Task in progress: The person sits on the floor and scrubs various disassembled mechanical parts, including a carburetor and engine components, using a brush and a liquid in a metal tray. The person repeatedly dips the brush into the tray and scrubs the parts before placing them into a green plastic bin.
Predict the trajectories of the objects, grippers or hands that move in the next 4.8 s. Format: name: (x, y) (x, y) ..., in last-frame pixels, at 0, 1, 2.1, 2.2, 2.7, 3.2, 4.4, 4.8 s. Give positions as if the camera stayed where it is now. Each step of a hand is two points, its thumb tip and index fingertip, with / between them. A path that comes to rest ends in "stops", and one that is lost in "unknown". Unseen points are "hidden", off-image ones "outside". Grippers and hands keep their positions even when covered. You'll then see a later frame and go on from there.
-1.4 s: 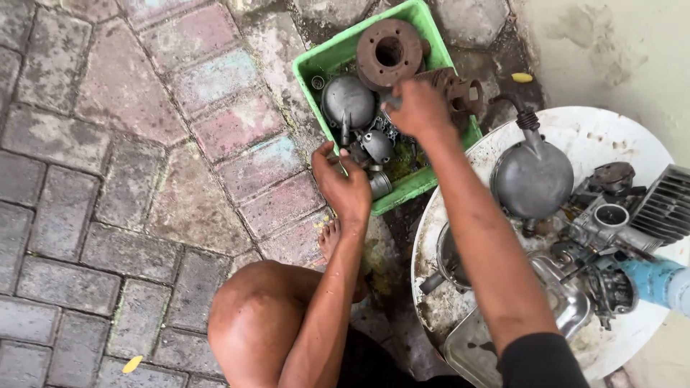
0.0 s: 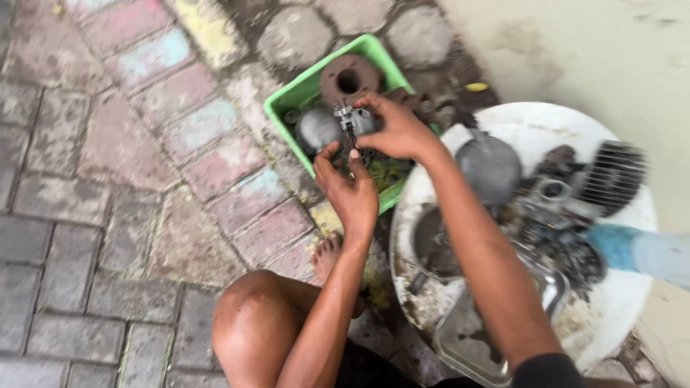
small silver carburetor part: (354, 121) (631, 301) (583, 254) (577, 254) (577, 289) (588, 291) (599, 321) (589, 311)
wooden brush with black handle tip: hidden (562, 334) (528, 314) (551, 327) outside outside outside outside
left hand: (352, 156)/(337, 145) (615, 305)/(607, 282) (571, 255)/(549, 248) (564, 254)/(544, 249) (562, 290)/(539, 287) (578, 300)/(561, 288) (584, 329)/(562, 320) (569, 322)/(557, 312)
right hand: (357, 141)/(354, 108) (627, 318)/(640, 270) (500, 323)/(502, 305) (530, 336)/(526, 326) (605, 383)/(645, 370) (618, 385)/(633, 378) outside outside

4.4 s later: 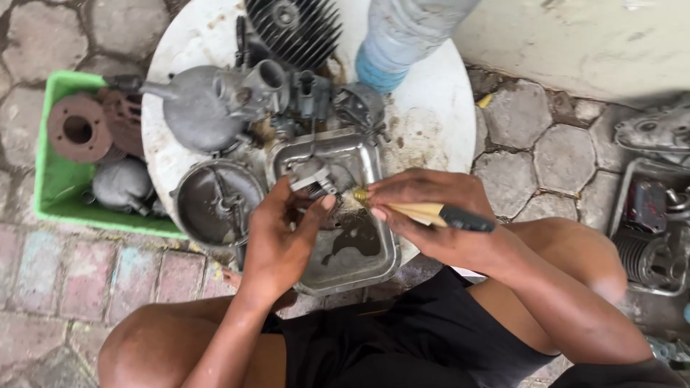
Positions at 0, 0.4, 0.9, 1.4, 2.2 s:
wooden brush with black handle tip: (420, 212) (427, 208) (436, 197) (433, 203) (420, 212)
left hand: (325, 198)/(314, 202) (323, 198)/(318, 195) (328, 196)/(321, 197) (334, 195)/(313, 210) (339, 198)/(317, 213)
right hand: (379, 210)/(368, 205) (392, 215)/(380, 209) (392, 211)/(379, 204) (380, 221)/(369, 209) (380, 234)/(362, 219)

